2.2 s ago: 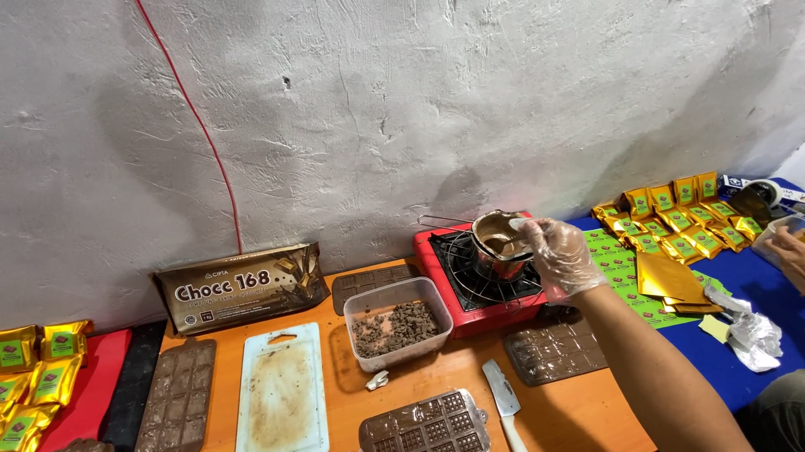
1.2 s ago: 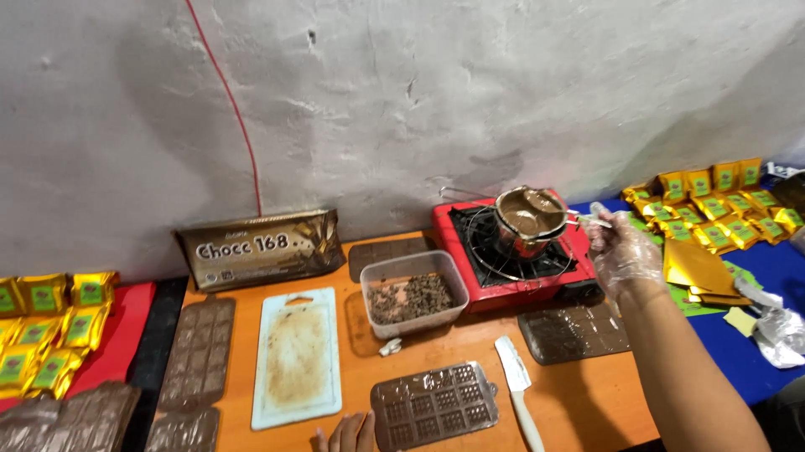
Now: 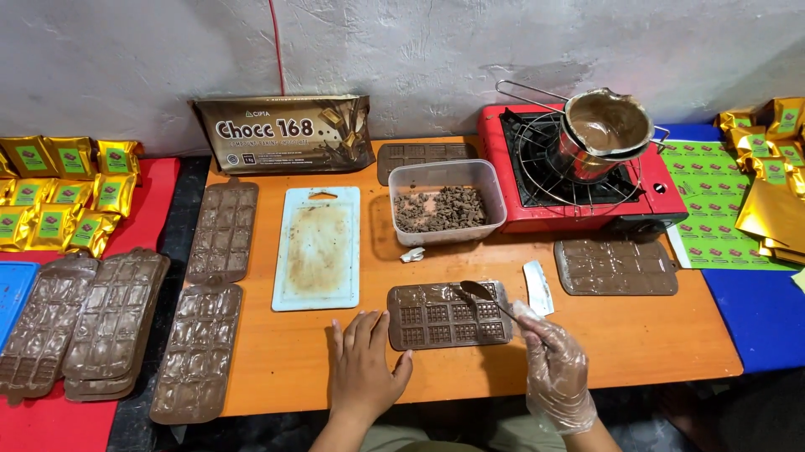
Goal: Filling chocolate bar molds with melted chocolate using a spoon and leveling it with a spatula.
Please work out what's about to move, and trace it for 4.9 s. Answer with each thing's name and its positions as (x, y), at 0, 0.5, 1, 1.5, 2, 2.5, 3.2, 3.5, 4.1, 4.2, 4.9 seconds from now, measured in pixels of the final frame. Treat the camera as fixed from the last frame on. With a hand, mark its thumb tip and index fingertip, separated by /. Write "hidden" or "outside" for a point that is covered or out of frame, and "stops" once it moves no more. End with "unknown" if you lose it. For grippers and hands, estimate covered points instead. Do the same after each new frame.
metal spoon: (493, 301) (489, 302) (489, 302) (490, 301) (477, 299) (475, 299) (478, 300) (472, 302) (485, 303) stops
right hand: (531, 333)/(523, 319) (521, 337)/(514, 319) (520, 337)/(514, 318) (522, 337)/(516, 320) (510, 335)/(500, 318) (507, 336)/(500, 320) (511, 337)/(505, 321) (505, 341)/(497, 320) (514, 341)/(507, 323) stops

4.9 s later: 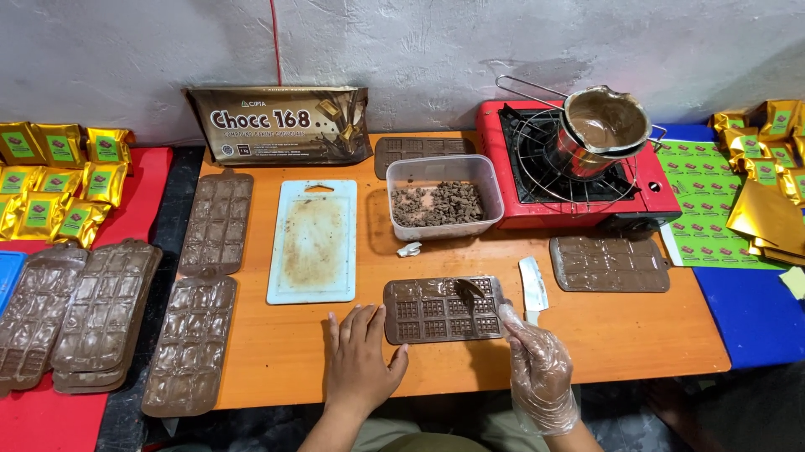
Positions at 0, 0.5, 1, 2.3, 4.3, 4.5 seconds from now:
metal spoon: (485, 299) (488, 304) (492, 305) (566, 290) (640, 128) (640, 125)
right hand: (515, 337)/(509, 319) (519, 342)/(513, 327) (523, 348)/(514, 332) (629, 304)/(604, 292) (679, 113)/(671, 116) (690, 118)/(684, 112)

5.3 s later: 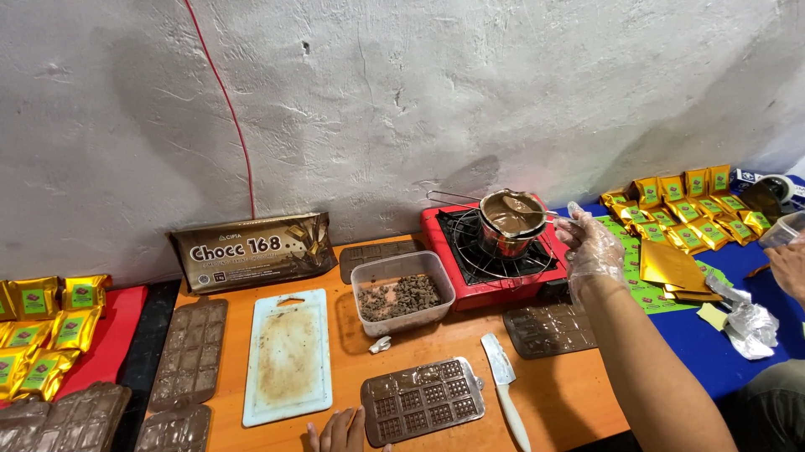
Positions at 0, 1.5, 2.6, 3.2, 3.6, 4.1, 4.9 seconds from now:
metal spoon: (538, 212) (451, 375) (446, 377) (443, 376) (436, 377) (445, 379) (434, 378)
right hand: (584, 212)/(572, 207) (490, 397)/(483, 384) (481, 406)/(472, 388) (480, 405)/(472, 389) (471, 406)/(462, 387) (482, 410)/(474, 393) (468, 407)/(459, 390)

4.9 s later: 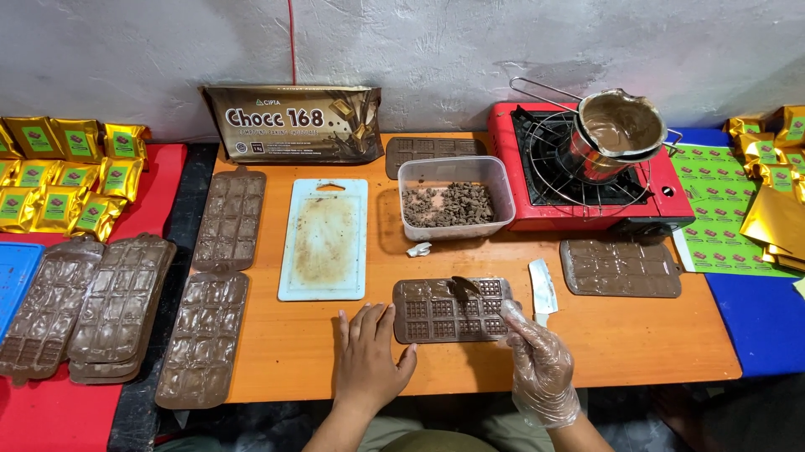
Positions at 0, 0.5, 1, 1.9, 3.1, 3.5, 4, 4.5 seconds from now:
metal spoon: (483, 298) (499, 301) (500, 300) (501, 303) (479, 308) (487, 305) (488, 318) (475, 321)
right hand: (515, 334)/(509, 315) (529, 339)/(524, 318) (531, 338)/(526, 319) (531, 350)/(530, 330) (510, 354)/(506, 333) (523, 354)/(520, 338) (522, 360)/(513, 351) (515, 355)/(500, 346)

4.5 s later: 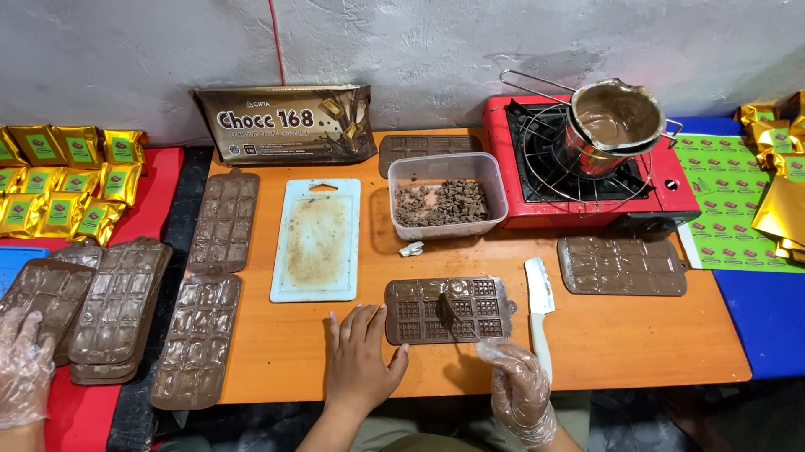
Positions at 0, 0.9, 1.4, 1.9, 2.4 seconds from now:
metal spoon: (463, 323) (484, 310) (482, 305) (488, 307) (453, 306)
right hand: (504, 358)/(488, 349) (526, 348)/(515, 342) (523, 340)/(510, 334) (528, 342)/(514, 338) (484, 338)/(470, 329)

